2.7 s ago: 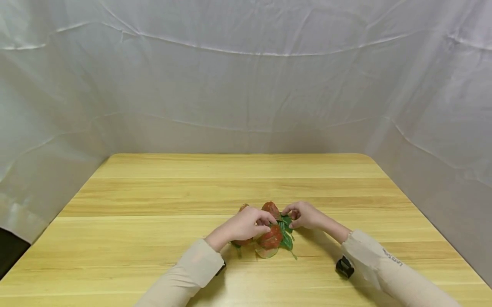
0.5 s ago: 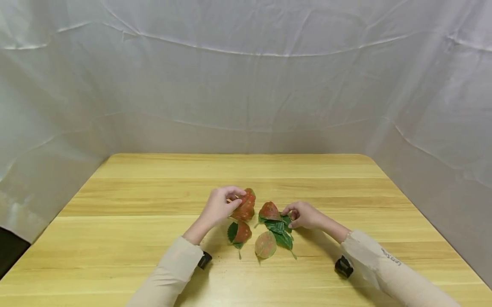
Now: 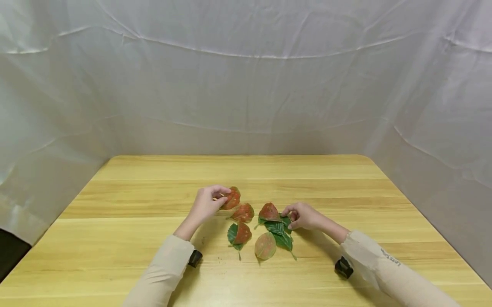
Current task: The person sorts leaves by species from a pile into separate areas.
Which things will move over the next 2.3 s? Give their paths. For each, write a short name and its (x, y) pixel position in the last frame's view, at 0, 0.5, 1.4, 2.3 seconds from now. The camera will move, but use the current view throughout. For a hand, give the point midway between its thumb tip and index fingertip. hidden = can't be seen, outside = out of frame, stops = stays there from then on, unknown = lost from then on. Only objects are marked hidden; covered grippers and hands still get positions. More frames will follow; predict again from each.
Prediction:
red leaf with stem: (231, 198) (218, 194) (192, 186) (174, 182)
left hand: (231, 196) (218, 191) (191, 184) (172, 179)

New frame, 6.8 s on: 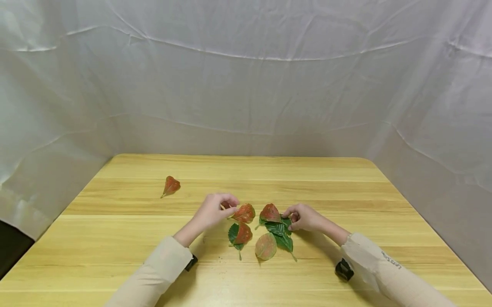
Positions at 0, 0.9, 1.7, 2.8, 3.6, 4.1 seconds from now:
green leaf: (282, 226) (282, 226) (282, 226) (293, 218) (290, 200) (290, 192)
left hand: (240, 207) (247, 228) (244, 231) (244, 232) unknown
right hand: (287, 223) (287, 224) (286, 221) (293, 215) (293, 197) (294, 189)

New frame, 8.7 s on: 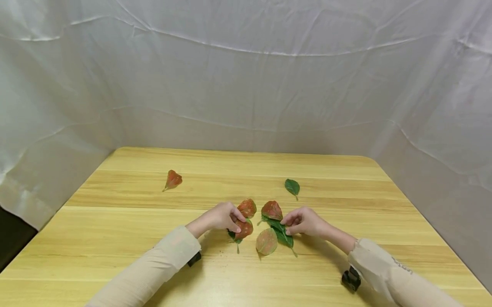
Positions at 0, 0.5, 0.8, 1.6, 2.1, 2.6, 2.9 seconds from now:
left hand: (245, 227) (245, 227) (247, 227) (251, 210) (259, 204) (266, 198) (270, 200)

